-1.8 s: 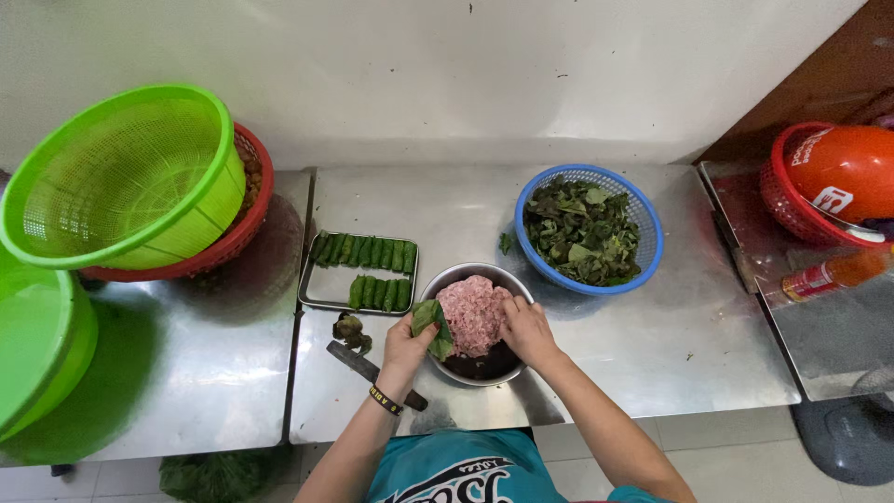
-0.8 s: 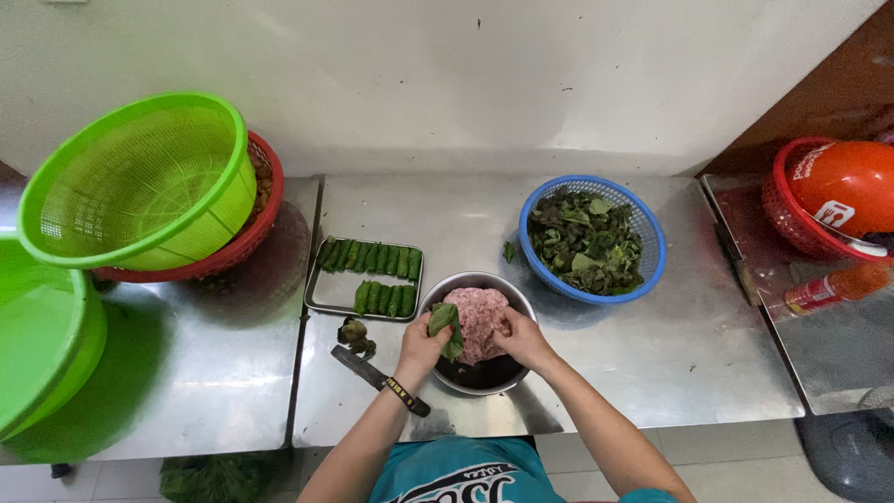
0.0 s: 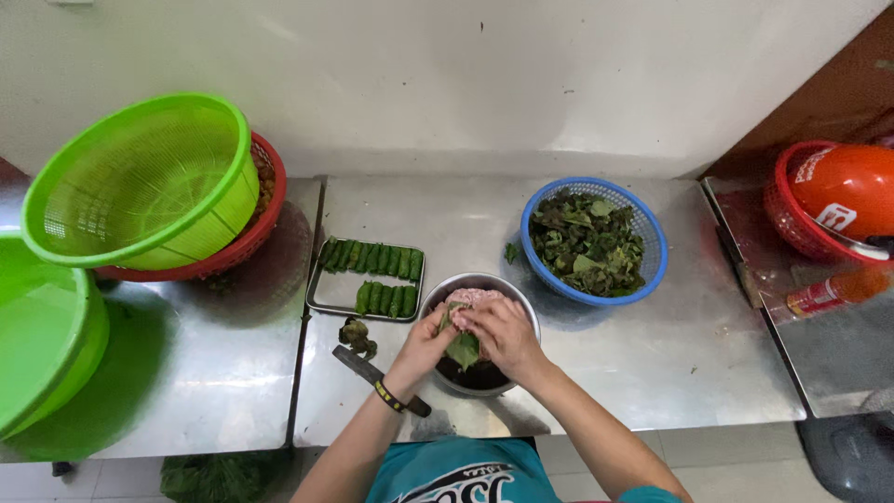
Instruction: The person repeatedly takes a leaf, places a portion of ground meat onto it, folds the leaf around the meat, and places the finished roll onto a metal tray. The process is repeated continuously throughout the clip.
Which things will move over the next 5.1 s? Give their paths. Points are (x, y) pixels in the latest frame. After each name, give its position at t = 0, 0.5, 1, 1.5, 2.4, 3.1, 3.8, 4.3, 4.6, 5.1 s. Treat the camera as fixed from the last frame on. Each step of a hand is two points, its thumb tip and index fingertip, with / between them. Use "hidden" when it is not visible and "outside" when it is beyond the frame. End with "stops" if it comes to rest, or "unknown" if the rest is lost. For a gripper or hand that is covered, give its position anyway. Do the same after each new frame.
green leaf wrapper: (462, 345) (437, 322) (432, 325) (449, 337) (457, 347) (432, 331) (437, 330) (458, 349) (459, 352) (459, 362)
portion of ground meat: (460, 319) (435, 296) (427, 302) (445, 313) (451, 315) (427, 305) (430, 305) (452, 324) (454, 322) (455, 330)
left hand: (461, 325)/(468, 318) (436, 302)/(441, 298) (430, 314)/(432, 300) (446, 326)/(449, 307) (454, 319)/(461, 314) (421, 305)/(431, 301) (434, 316)/(435, 300) (453, 339)/(458, 314) (455, 334)/(460, 313) (459, 344)/(465, 328)
right hand: (473, 329)/(465, 314) (469, 317)/(466, 308) (459, 333)/(461, 320) (475, 320)/(476, 314) (464, 329)/(464, 310) (465, 344)/(465, 332) (470, 347)/(473, 338) (474, 319)/(476, 316) (472, 335)/(470, 314) (470, 336)/(464, 325)

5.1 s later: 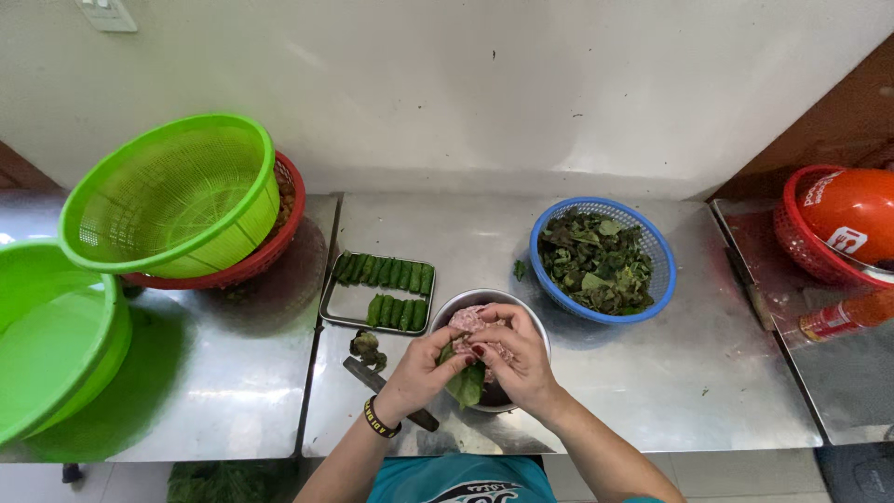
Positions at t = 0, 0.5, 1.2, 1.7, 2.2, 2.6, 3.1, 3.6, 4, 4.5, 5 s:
green leaf wrapper: (467, 377) (467, 373) (466, 364) (473, 338) (463, 349) (458, 343) (448, 349) (435, 364) (362, 313) stops
left hand: (468, 359)/(474, 343) (466, 355)/(473, 335) (453, 339)/(461, 328) (469, 350)/(462, 340) (457, 367)/(451, 360) (452, 357)/(448, 351) (441, 355)/(442, 338) (436, 370)/(438, 373) (373, 308)/(372, 306) (360, 308)/(361, 305) (347, 305)/(351, 292)
right hand: (478, 351)/(473, 340) (476, 340)/(482, 330) (491, 367)/(471, 337) (484, 349)/(478, 344) (475, 361)/(471, 354) (469, 356)/(470, 354) (456, 369)/(461, 356) (437, 406)/(433, 389) (449, 395)/(442, 377) (449, 392)/(441, 380) (497, 342)/(490, 329)

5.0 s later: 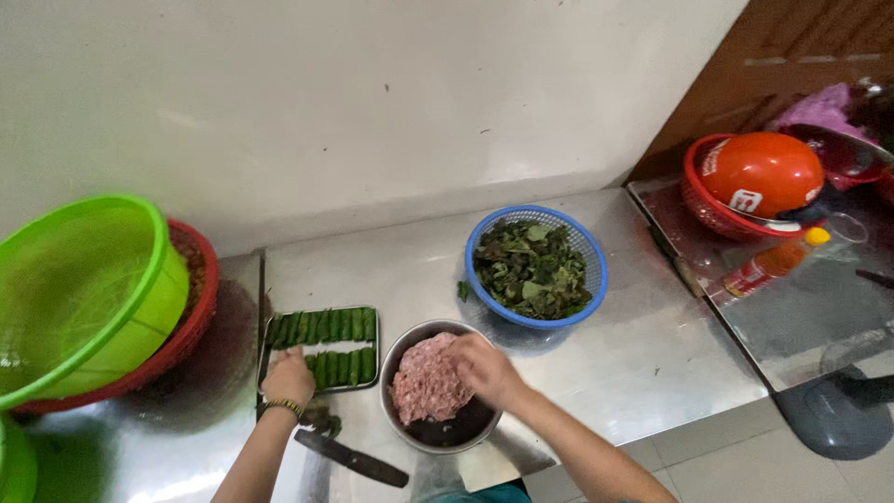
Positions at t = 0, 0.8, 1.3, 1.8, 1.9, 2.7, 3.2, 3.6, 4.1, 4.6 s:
small green leaf: hidden (551, 253) (503, 306) (483, 327) (474, 327) (466, 347) (482, 349) (471, 360) (443, 361) (429, 372)
left hand: (299, 362)/(301, 346) (384, 333)/(381, 319) (492, 318)/(493, 313) (466, 324)/(466, 326) (464, 326)/(465, 327) (447, 348)/(456, 331) (445, 359)/(440, 340) (466, 371)/(470, 357) (434, 355)/(438, 342) (416, 363)/(421, 343)
right hand: (460, 364)/(450, 353) (549, 250)/(547, 250) (512, 299)/(514, 299) (485, 342)/(492, 327) (490, 336)/(484, 328) (487, 341)/(482, 342) (504, 341)/(499, 341) (488, 363)/(492, 338) (474, 369)/(470, 363) (548, 224)/(545, 217)

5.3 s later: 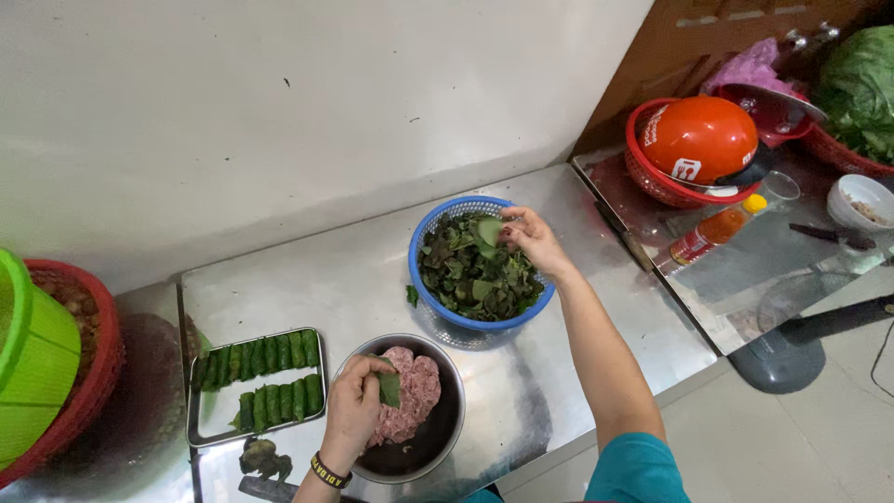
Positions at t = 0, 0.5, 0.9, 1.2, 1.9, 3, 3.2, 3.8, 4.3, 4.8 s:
small green leaf: (388, 386) (389, 387) (391, 387) (388, 387) (391, 386) (330, 396) (275, 424) (254, 436) (231, 448) (231, 448)
large green leaf: hidden hidden hidden hidden (492, 253) (370, 364) (347, 377) (293, 404) (319, 427) (315, 439)
left hand: (370, 374)/(386, 370) (373, 373)/(386, 370) (375, 373)/(389, 369) (371, 374)/(386, 369) (376, 374)/(390, 369) (343, 386)/(351, 379) (290, 414)/(304, 423) (275, 412)/(281, 410) (298, 444)/(309, 424) (320, 468)/(294, 454)
right hand: (511, 234)/(504, 215) (494, 264)/(503, 239) (512, 226)/(512, 214) (524, 260)/(511, 243) (503, 266)/(500, 243) (404, 353)/(393, 351) (380, 369)/(368, 365) (326, 389)/(317, 393) (341, 373)/(336, 367) (344, 410)/(324, 393)

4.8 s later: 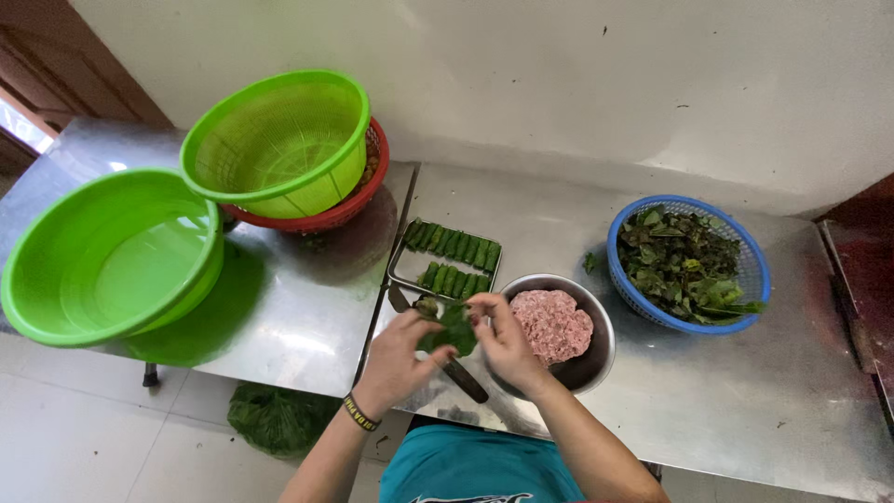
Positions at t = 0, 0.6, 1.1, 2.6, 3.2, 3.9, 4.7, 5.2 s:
large green leaf: (451, 331) (457, 338) (447, 350) (506, 328) (482, 343) (486, 352) (471, 347) (449, 343)
left hand: (449, 352)/(433, 331) (443, 334)/(452, 319) (437, 327)/(454, 334) (491, 333)/(499, 312) (473, 310)/(491, 313) (479, 334)/(481, 283) (472, 334)/(481, 335) (449, 326)/(457, 320)
right hand: (479, 325)/(472, 303) (472, 335)/(456, 323) (475, 355)/(454, 335) (525, 339)/(517, 314) (507, 362)/(486, 335) (509, 351)/(497, 317) (482, 354)/(493, 315) (525, 353)/(521, 333)

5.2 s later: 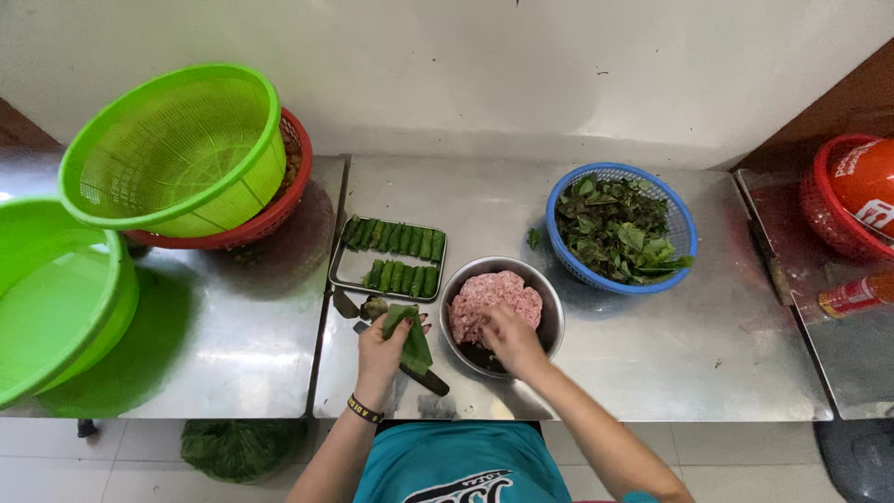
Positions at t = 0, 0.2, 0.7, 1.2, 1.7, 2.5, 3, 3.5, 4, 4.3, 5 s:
large green leaf: (409, 337) (418, 336) (434, 341) (432, 341) (438, 339) (435, 337) (438, 335) (438, 335) (441, 335) (467, 333) (472, 350)
portion of ground meat: hidden hidden hidden hidden hidden hidden hidden hidden (511, 305) (506, 305) (475, 316)
left hand: (407, 319)/(414, 313) (418, 319)/(425, 314) (436, 324)/(442, 320) (436, 321)/(442, 317) (442, 321)/(449, 318) (438, 315)/(446, 311) (446, 315)/(452, 312) (445, 316)/(450, 311) (449, 319)/(454, 315) (472, 320)/(475, 313) (474, 330)/(481, 307)
right hand: (486, 334)/(479, 315) (477, 322)/(454, 290) (470, 324)/(458, 301) (475, 316)/(476, 303) (467, 346)/(465, 334) (478, 339)/(478, 330) (511, 317)/(506, 300) (505, 319)/(494, 312) (509, 314)/(501, 310) (505, 305)/(496, 305) (490, 332)/(485, 301)

